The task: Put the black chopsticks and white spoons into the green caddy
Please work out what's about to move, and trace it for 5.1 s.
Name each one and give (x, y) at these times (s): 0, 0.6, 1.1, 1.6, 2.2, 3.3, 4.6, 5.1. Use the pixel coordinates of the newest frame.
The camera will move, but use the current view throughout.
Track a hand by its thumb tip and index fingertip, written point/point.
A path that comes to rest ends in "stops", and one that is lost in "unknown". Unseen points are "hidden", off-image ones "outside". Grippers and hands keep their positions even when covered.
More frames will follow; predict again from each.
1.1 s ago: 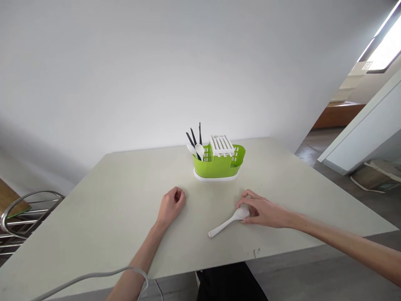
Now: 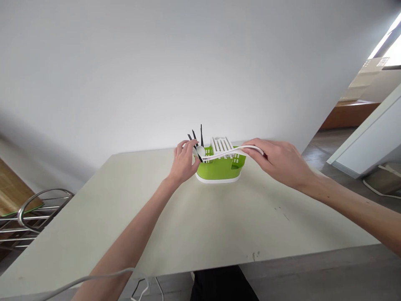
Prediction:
white spoon: (233, 151) (217, 151) hidden hidden (209, 161) stops
left hand: (196, 157)/(199, 143) (190, 167)/(200, 154) (175, 188)/(179, 181) (169, 194)/(173, 192) (171, 194)/(174, 194) stops
right hand: (246, 148)/(242, 152) (226, 147)/(228, 148) (210, 167)/(208, 163) (209, 164)/(209, 165) (244, 206)/(242, 210) (243, 183)/(232, 165) stops

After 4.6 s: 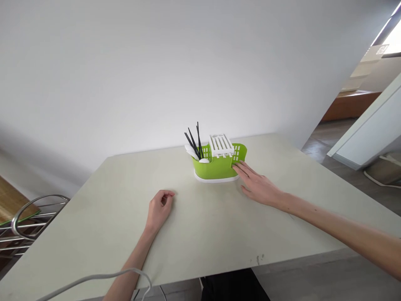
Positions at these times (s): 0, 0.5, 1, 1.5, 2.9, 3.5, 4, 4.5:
right hand: (244, 183)/(232, 163) (242, 184)/(233, 163) (244, 184)/(233, 162) (244, 184)/(232, 163) (253, 179)/(236, 162) (252, 177)/(239, 162) (249, 178)/(238, 163) (247, 180)/(237, 162)

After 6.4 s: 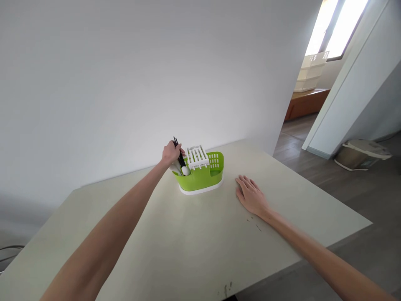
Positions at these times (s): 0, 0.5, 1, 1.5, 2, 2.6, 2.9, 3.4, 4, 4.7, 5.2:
bunch of black chopsticks: (179, 154) (175, 154) (167, 145) (140, 140) (117, 189) (75, 279) (87, 277) (70, 289) (69, 283) (70, 269) (83, 262)
left hand: (184, 146)/(181, 148) (172, 139)/(171, 142) (157, 124)/(156, 129) (117, 136)/(115, 133) unknown

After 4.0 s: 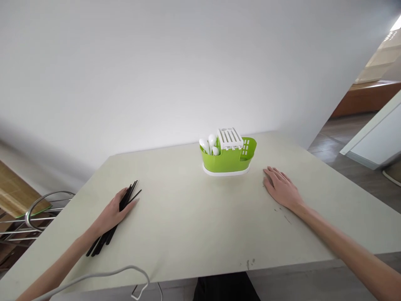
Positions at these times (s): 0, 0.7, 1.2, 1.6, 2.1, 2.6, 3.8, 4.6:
bunch of black chopsticks: (114, 219) (114, 208) (122, 206) (126, 204) (114, 222) stops
bunch of white spoons: (208, 145) (208, 145) (208, 145) (208, 145) (208, 145) (210, 140) (180, 126) (134, 220)
left hand: (134, 200)/(128, 188) (113, 214)/(109, 212) (121, 220)/(119, 202) (126, 219)/(122, 201) (165, 183)/(164, 166) (217, 141)/(204, 130) (163, 113)/(165, 121) (150, 198)/(139, 197)

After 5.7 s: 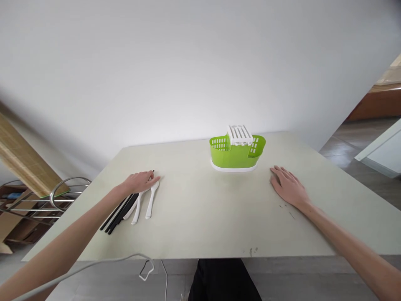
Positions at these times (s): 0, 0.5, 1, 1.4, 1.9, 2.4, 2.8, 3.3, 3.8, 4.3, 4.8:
green utensil caddy: (236, 152) (236, 152) (236, 152) (236, 152) (236, 152) (235, 153) (237, 151) (254, 146) (257, 145) (247, 147) (197, 150)
left hand: (160, 177)/(152, 182) (152, 165)/(148, 171) (177, 185)/(177, 184) (179, 204)/(176, 190) (170, 198)/(168, 188) (169, 200)/(169, 190) unknown
right hand: (273, 177)/(270, 170) (273, 177)/(271, 170) (271, 177)/(269, 169) (265, 171)/(267, 151) (255, 171)/(252, 153) (256, 173)/(251, 154) (261, 172)/(255, 153) (272, 167)/(267, 148) (273, 169)/(270, 148) (256, 170)/(258, 149) (214, 171)/(208, 151)

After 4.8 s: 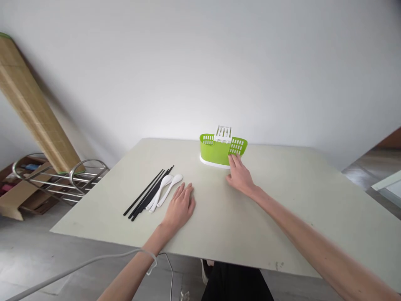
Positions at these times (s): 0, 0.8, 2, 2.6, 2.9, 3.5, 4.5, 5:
bunch of black chopsticks: (148, 194) (148, 194) (147, 195) (145, 202) (146, 199) (158, 193) stops
green utensil caddy: (222, 150) (177, 147) stops
left hand: (192, 198)/(194, 190) (193, 199)/(197, 191) (137, 204)/(135, 199) (141, 215)/(137, 204) (141, 214)/(138, 203) (159, 187)/(155, 176) (179, 132)/(173, 124) (164, 165)/(156, 164)
right hand: (232, 173)/(230, 152) (210, 179)/(198, 159) (284, 211)/(280, 195) (285, 217)/(280, 200) (286, 216)/(281, 199) (286, 217)/(281, 200) (289, 220)/(285, 200) (290, 222)/(286, 201)

